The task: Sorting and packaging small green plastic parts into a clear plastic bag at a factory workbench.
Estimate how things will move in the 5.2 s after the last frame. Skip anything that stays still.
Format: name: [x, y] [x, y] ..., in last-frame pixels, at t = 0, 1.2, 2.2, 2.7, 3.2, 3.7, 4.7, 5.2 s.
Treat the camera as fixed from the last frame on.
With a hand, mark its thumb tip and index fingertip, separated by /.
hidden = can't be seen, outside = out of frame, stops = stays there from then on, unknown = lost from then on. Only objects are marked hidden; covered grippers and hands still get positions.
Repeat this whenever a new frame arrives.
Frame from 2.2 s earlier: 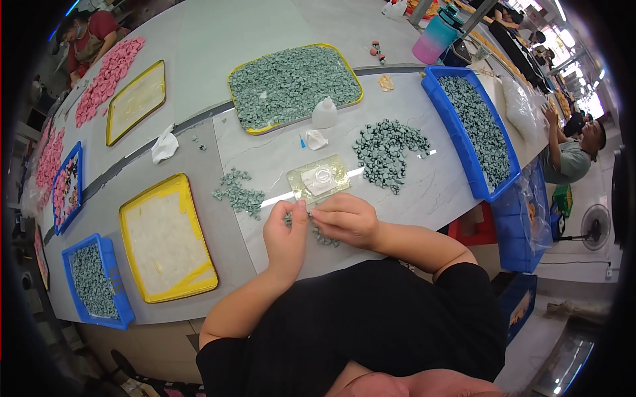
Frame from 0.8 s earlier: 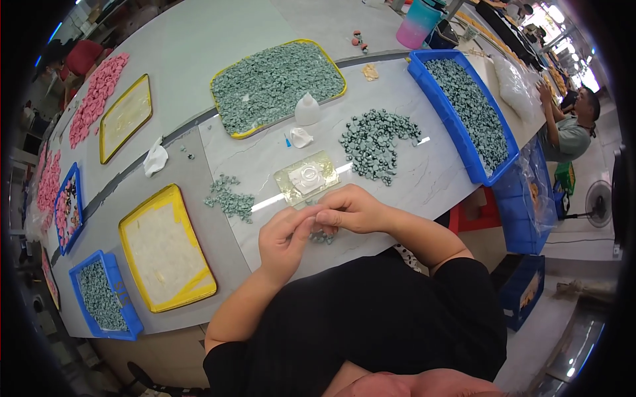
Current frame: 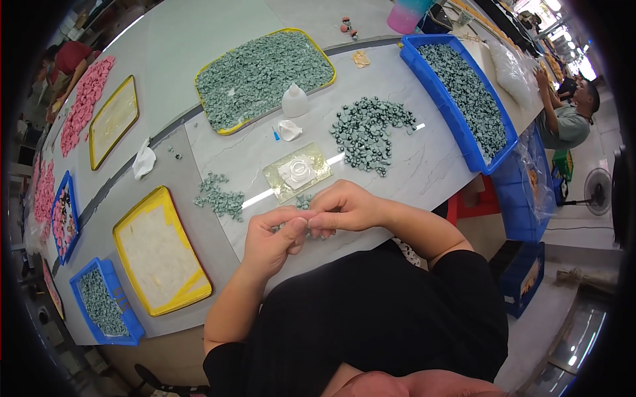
handful of small green plastic parts: [276, 228] [283, 227] [291, 228] [292, 228] hidden hidden hidden [473, 347]
left hand: [299, 219]/[312, 213] [307, 221]/[318, 216] [312, 225]/[323, 220] [313, 227]/[322, 221] [304, 284]/[327, 292] outside outside [489, 313]/[493, 315]
right hand: [313, 225]/[317, 232] [320, 225]/[322, 232] [323, 229]/[334, 237] [321, 230]/[333, 237] [409, 327]/[402, 329] unknown

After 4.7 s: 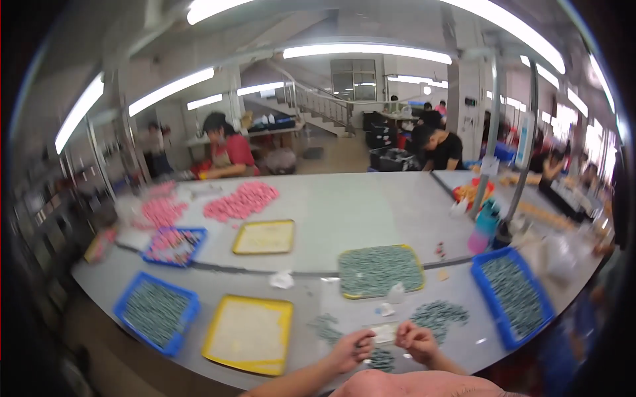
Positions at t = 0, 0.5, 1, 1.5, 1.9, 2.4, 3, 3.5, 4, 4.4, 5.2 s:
handful of small green plastic parts: hidden [445, 325] [360, 330] hidden hidden hidden [382, 317] [385, 315] stops
left hand: [370, 332]/[375, 336] [449, 313]/[452, 316] [366, 318]/[371, 322] [347, 346]/[349, 347] [356, 343]/[360, 338] [377, 332]/[378, 330] [391, 314]/[394, 309] [393, 314]/[396, 311] stops
right hand: [409, 345]/[411, 347] [478, 313]/[481, 315] [403, 330]/[407, 333] [397, 340]/[393, 341] [382, 338]/[377, 335] [387, 328]/[386, 324] [398, 310]/[396, 312] stops

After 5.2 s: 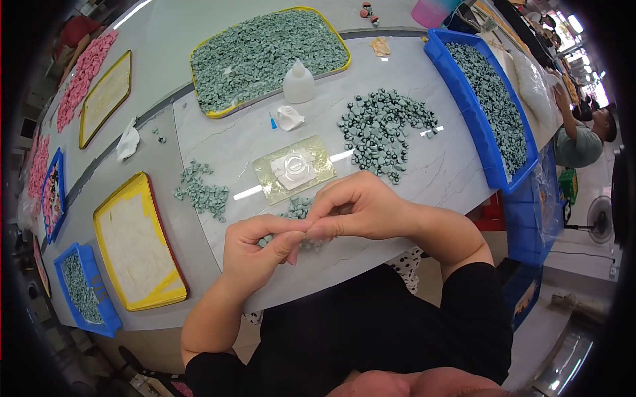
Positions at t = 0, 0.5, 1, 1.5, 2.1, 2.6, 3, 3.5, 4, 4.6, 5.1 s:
handful of small green plastic parts: [264, 240] [272, 235] [273, 235] [276, 237] [271, 240] [275, 242] [280, 239] [273, 245] [274, 247] [283, 241] hidden
left hand: [298, 234]/[305, 226] [305, 232]/[311, 227] [304, 231]/[313, 224] [308, 233]/[316, 227] [303, 233]/[309, 226] [307, 236]/[313, 230] [310, 236]/[317, 228] [304, 240]/[311, 233] [308, 241]/[315, 234] [316, 237]/[321, 227] [321, 273]/[332, 259]
right hand: [316, 236]/[309, 229] [322, 235]/[316, 228] [324, 236]/[317, 230] [326, 234]/[319, 228] [321, 237]/[314, 235] [324, 238]/[317, 234] [328, 235]/[323, 233] [324, 241]/[316, 240] [328, 242]/[320, 240] [332, 233]/[328, 234] [344, 255]/[338, 274]

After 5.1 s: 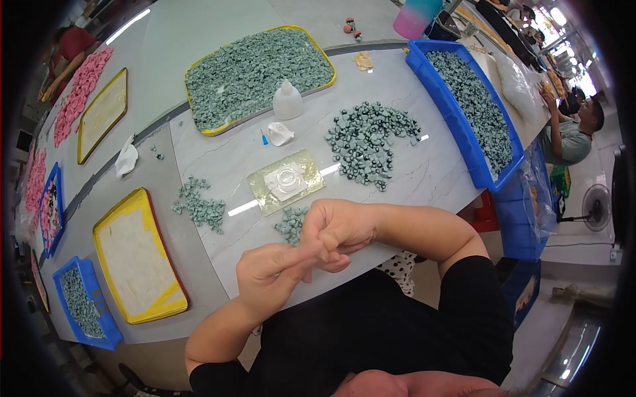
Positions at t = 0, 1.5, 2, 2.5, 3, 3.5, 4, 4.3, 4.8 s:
handful of small green plastic parts: hidden [237, 209] [184, 221] [191, 226] [198, 231] [205, 237] [212, 236] [217, 232] [219, 230]
small green and black plastic cap: hidden hidden [302, 163] [305, 164] [307, 183] [291, 188] [285, 184] [287, 186] [281, 188]
left hand: [310, 260]/[317, 246] [229, 189]/[241, 184] [175, 200]/[180, 205] [225, 212]/[235, 199] [247, 237]/[241, 205] [214, 226]/[216, 221] [211, 217]/[222, 206] [214, 210]/[228, 198] [216, 207]/[223, 201]
right hand: [326, 240]/[323, 259] [344, 166]/[337, 158] [306, 169]/[302, 158] [310, 163]/[311, 160] [314, 168]/[315, 170] [295, 191]/[294, 184] [298, 187]/[286, 177] [299, 190]/[294, 184] [295, 194]/[286, 185]

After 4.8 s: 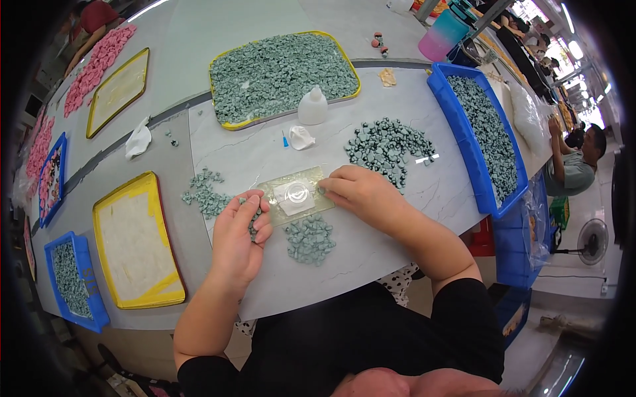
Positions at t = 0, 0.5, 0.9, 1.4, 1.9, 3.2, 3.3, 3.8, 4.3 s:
handful of small green plastic parts: [253, 222] [231, 218] [234, 218] [238, 217] [241, 216] hidden hidden hidden hidden
small green and black plastic cap: [321, 189] [316, 191] [318, 192] [321, 194] [324, 195] [289, 195] [290, 194] [289, 208] [284, 213]
left hand: [255, 199]/[261, 194] [226, 195]/[235, 192] [243, 206]/[252, 180] [236, 221]/[250, 196] [255, 207]/[255, 204] [255, 208]/[260, 209] [255, 207]/[260, 214] [266, 210]/[277, 232] [269, 208]/[280, 230]
right hand: [334, 196]/[326, 186] [335, 203]/[323, 190] [337, 210]/[328, 199] [340, 213]/[328, 202] [343, 205]/[332, 193] [312, 207]/[296, 194] [309, 206]/[295, 194] [297, 214]/[297, 213] [298, 222]/[291, 214]

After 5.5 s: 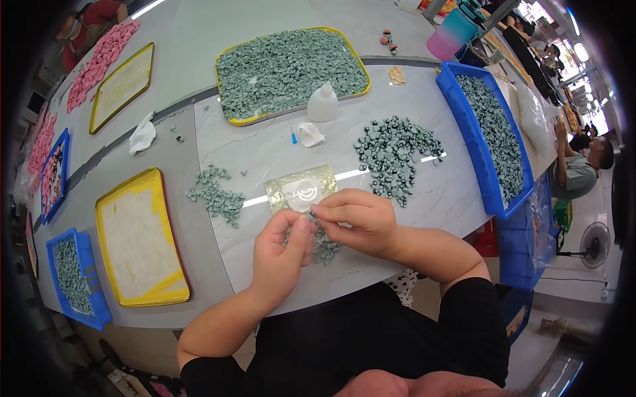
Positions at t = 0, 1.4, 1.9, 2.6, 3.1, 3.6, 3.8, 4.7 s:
handful of small green plastic parts: [286, 238] hidden hidden hidden hidden hidden [257, 223] hidden
small green and black plastic cap: hidden hidden hidden hidden [326, 185] [314, 192] [308, 192] [306, 202]
left hand: [303, 219]/[309, 229] [304, 204]/[313, 211] [282, 211]/[297, 208] [288, 244]/[297, 239] [275, 220]/[287, 209] [271, 210]/[280, 211] [273, 209]/[281, 204] [283, 218]/[292, 227]
right hand: [324, 220]/[317, 210] [373, 171]/[367, 163] [366, 176]/[361, 166] [305, 249]/[299, 243] [343, 198]/[333, 190] [336, 205]/[322, 191] [330, 206]/[319, 191] [317, 212]/[315, 206]

